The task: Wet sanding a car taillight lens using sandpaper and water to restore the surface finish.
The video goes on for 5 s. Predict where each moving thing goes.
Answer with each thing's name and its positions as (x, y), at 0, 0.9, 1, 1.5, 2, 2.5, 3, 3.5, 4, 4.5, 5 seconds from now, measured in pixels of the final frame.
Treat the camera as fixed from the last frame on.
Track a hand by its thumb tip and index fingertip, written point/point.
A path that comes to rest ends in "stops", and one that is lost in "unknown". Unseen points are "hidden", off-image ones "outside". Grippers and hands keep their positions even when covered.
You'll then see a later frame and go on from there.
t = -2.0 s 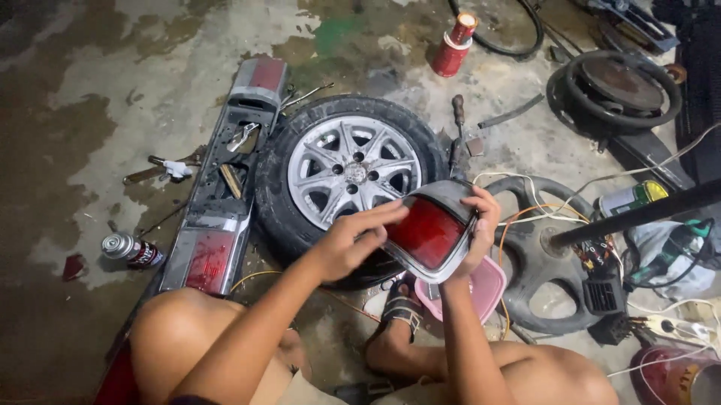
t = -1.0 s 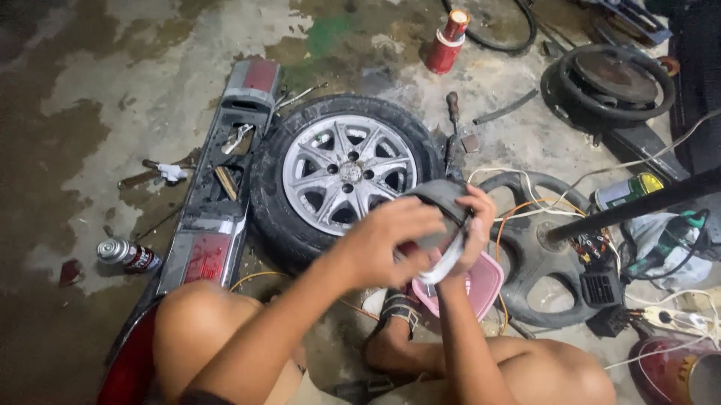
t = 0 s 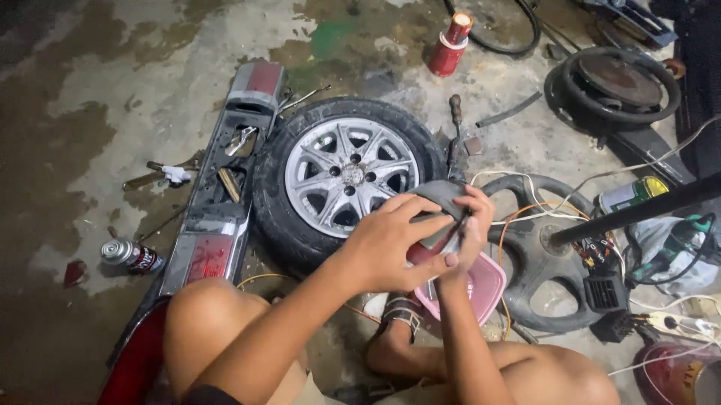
red taillight with gray trim: (436, 230) (433, 241) (445, 243) (442, 238) (437, 234) (435, 234) (442, 240) stops
small piece of gray sandpaper: (429, 226) (396, 215) (415, 228) (417, 230) (430, 220) (412, 228) (416, 239) (392, 219) (406, 222) (404, 213) (427, 231)
left hand: (450, 282)/(455, 231) (395, 234)/(417, 205) (404, 248)/(431, 214) (436, 266)/(444, 226) (448, 273)/(461, 227) (425, 301)/(431, 225) (419, 271)/(433, 220) (392, 219)/(413, 204) (386, 217)/(417, 207) (395, 214)/(426, 203) (435, 256)/(446, 225)
right hand: (473, 220)/(453, 206) (491, 233)/(465, 213) (494, 228)/(465, 209) (488, 228)/(465, 207) (486, 237)/(464, 216) (483, 225)/(460, 207) (495, 223)/(468, 206) (498, 227)/(472, 209) (493, 228)/(465, 210) (492, 227)/(465, 206) (482, 231)/(463, 210)

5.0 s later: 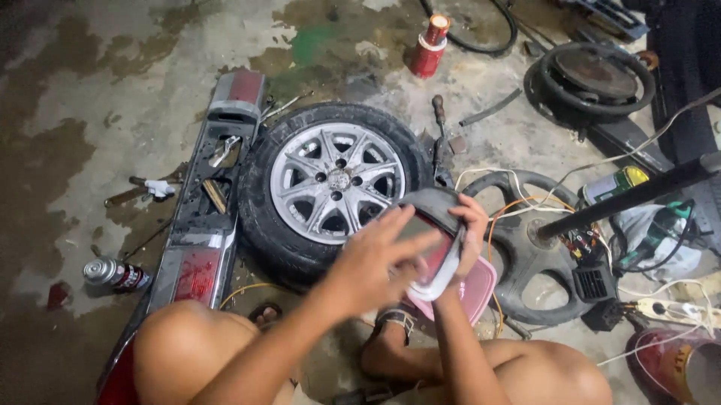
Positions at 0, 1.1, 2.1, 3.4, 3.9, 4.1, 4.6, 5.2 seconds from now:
red taillight with gray trim: (427, 243) (414, 236) (421, 244) (425, 249) (418, 243) (424, 242) stops
small piece of gray sandpaper: (412, 237) (408, 241) (415, 240) (401, 224) (399, 221) (398, 220) (389, 219) (384, 224)
left hand: (420, 263)/(431, 230) (425, 326)/(426, 263) (425, 282)/(439, 244) (385, 223)/(407, 216) (370, 216)/(398, 214) (374, 214)/(407, 211) (376, 218)/(400, 206) (388, 264)/(404, 223)
right hand: (467, 235)/(448, 214) (461, 231)/(443, 212) (466, 226)/(443, 210) (474, 231)/(447, 214) (480, 236)/(452, 217) stops

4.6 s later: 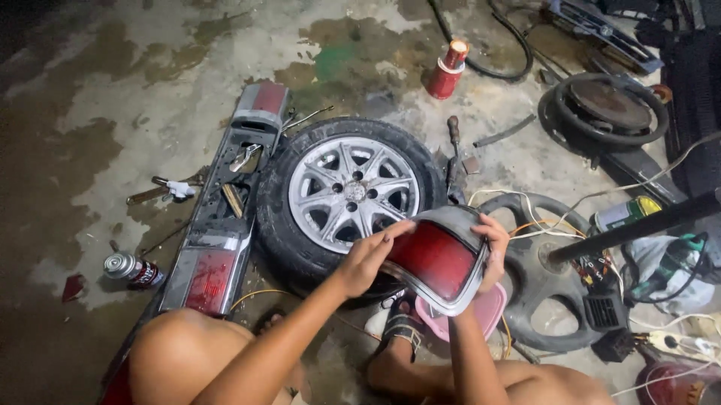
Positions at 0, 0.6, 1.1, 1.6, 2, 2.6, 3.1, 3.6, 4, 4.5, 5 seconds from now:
small piece of gray sandpaper: (403, 230) (399, 234) (420, 246) (427, 253) (423, 257) (415, 242) (423, 256) (418, 237) (434, 242) (394, 229) (401, 237)
left hand: (391, 227)/(414, 217) (402, 273)/(418, 234) (427, 311)/(438, 261) (445, 340)/(450, 283) (436, 319)/(441, 268) (429, 321)/(435, 264) (420, 322)/(429, 258) (418, 296)/(436, 240) (442, 316)/(455, 256) (385, 235)/(405, 221) (385, 227)/(406, 223)
right hand: (495, 246)/(467, 226) (497, 249)/(468, 228) (490, 250)/(467, 231) (472, 254)/(461, 234) (482, 241)/(461, 222) (482, 243)/(459, 228) (491, 251)/(464, 228) (497, 246)/(466, 223) (492, 250)/(462, 228) (495, 248)/(464, 224) (498, 249)/(466, 225)

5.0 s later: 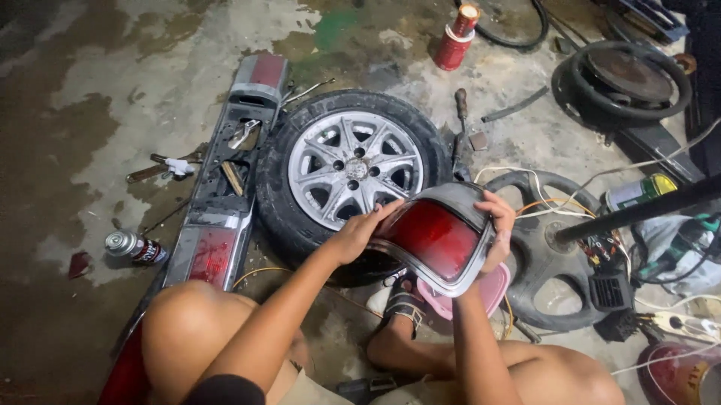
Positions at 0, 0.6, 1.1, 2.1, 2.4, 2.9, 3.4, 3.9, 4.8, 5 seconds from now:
red taillight with gray trim: (434, 237) (442, 243) (445, 243) (447, 246) (449, 252) (443, 248) (447, 251) (447, 247) (440, 240) (442, 239)
small piece of gray sandpaper: (401, 217) (411, 228) (385, 225) (420, 223) (421, 228) (398, 224) (410, 238) (414, 225) (425, 230) (423, 232)
left hand: (385, 208)/(408, 202) (378, 240)/(416, 218) (385, 266)/(403, 225) (403, 244)/(426, 216) (406, 237)/(430, 216) (391, 234)/(408, 214) (386, 266)/(418, 230) (410, 274)/(428, 220) (435, 313)/(444, 252) (426, 310)/(440, 250)
right hand: (502, 230)/(470, 205) (502, 233)/(470, 207) (517, 235)/(483, 211) (512, 236)/(479, 213) (490, 247)/(491, 225) (467, 264)/(502, 229) (488, 248)/(501, 227) (471, 251)/(488, 217) (496, 236)/(469, 216) (499, 237)/(472, 215)

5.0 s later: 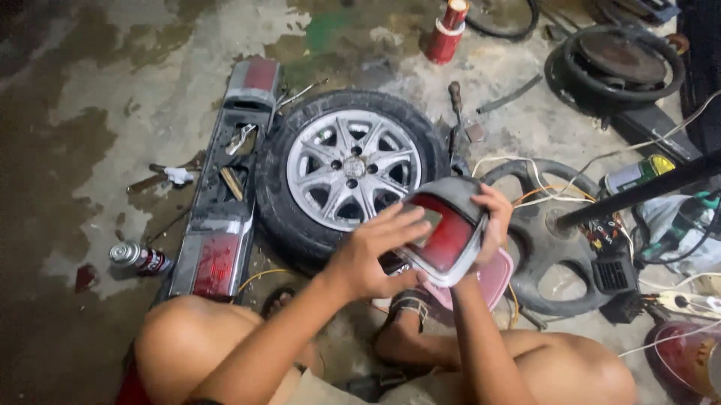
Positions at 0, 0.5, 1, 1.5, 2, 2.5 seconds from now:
small piece of gray sandpaper: (420, 225) (428, 228) (431, 221) (433, 214) (378, 212) (416, 215)
left hand: (427, 302)/(438, 242) (445, 301)/(443, 242) (447, 275)/(453, 234) (439, 257)/(447, 231) (374, 195)/(400, 197) (408, 247)/(430, 223)

